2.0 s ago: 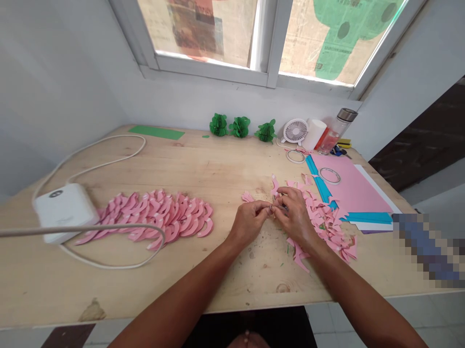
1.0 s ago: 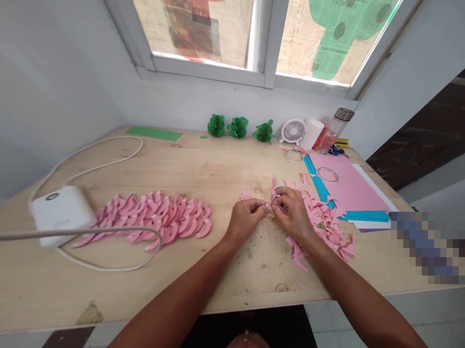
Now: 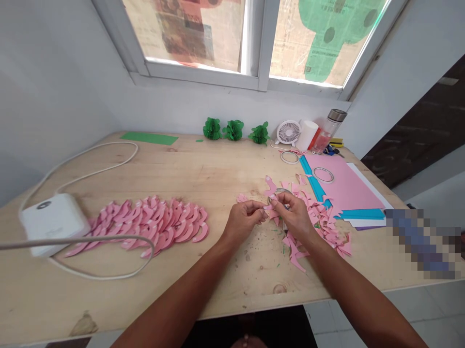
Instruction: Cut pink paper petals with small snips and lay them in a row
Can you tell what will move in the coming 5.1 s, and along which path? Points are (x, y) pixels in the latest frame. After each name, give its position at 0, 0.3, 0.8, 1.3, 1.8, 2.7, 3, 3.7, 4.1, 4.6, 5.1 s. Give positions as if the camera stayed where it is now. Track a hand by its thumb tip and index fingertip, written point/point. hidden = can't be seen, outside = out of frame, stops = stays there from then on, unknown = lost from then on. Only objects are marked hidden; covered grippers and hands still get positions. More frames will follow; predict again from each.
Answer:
small blue thread snips: hidden hidden hidden hidden hidden hidden (276, 200) (278, 202) (284, 199) (299, 198) (313, 192)
curved pink paper petal: (270, 204) (271, 204) (271, 204) (270, 203) (270, 204) (259, 203) (253, 202) (237, 195) (232, 192) (228, 196) (246, 205)
left hand: (265, 212)/(266, 211) (265, 212)/(266, 212) (266, 213)/(268, 215) (268, 211)/(267, 214) (268, 211)/(267, 215) (266, 206)/(262, 205) (261, 202)/(257, 203) (245, 192)/(246, 192) (236, 191)/(239, 188) (232, 187)/(235, 190) (253, 198)/(255, 196)
right hand: (273, 201)/(275, 207) (272, 200)/(274, 207) (272, 200)/(274, 206) (271, 200)/(274, 208) (271, 201)/(273, 208) (264, 211)/(267, 216) (280, 198)/(279, 202) (282, 206)/(284, 208) (286, 200)/(289, 204) (299, 186)/(300, 190) (315, 181)/(314, 186)

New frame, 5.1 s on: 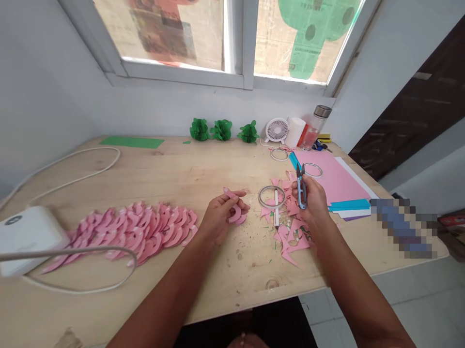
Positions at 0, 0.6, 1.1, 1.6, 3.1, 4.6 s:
small blue thread snips: (301, 187) (307, 185) (307, 185) (302, 185) (288, 182) (295, 180)
thin roll of white tape: (271, 197) (271, 197) (271, 197) (271, 197) (266, 187) (263, 187)
curved pink paper petal: (235, 204) (243, 206) (233, 202) (250, 204) hidden hidden
left hand: (242, 197)/(244, 195) (251, 201)/(256, 202) (235, 193)/(238, 191) (254, 208)/(260, 206) (265, 200)/(267, 197) (263, 195)/(267, 187)
right hand: (302, 176)/(301, 181) (307, 173)/(304, 176) (307, 174)/(304, 175) (300, 176)/(296, 177) (284, 185)/(278, 176) (285, 182)/(282, 177)

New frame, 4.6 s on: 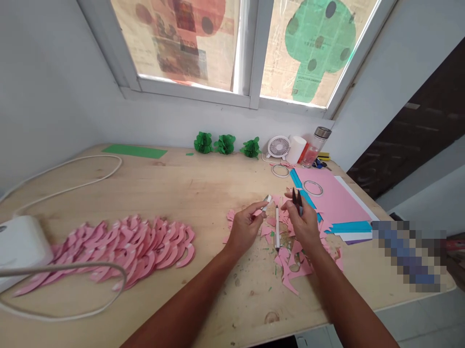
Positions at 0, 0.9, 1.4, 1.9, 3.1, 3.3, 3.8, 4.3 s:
small blue thread snips: (298, 201) (282, 208) stops
right hand: (289, 202)/(285, 197) (275, 210)/(276, 218) (276, 210)/(277, 220) (276, 210)/(279, 221) (275, 212)/(278, 222) (275, 211)/(279, 223) stops

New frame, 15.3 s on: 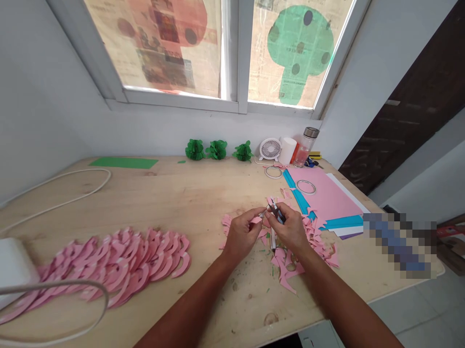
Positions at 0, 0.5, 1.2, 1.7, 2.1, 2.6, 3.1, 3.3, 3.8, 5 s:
thin roll of white tape: (264, 213) (264, 211) (261, 207) (258, 203) stops
left hand: (262, 222)/(268, 211) (263, 219)/(266, 209) (262, 217)/(264, 214) (258, 213)/(259, 212) stops
right hand: (268, 214)/(268, 215) (268, 216)/(272, 221) (267, 213)/(269, 215) (263, 216)/(272, 224) (262, 220)/(269, 227) (260, 220)/(267, 227) (262, 218)/(267, 227) (262, 218)/(268, 227) (263, 216)/(271, 228) (265, 214)/(273, 226)

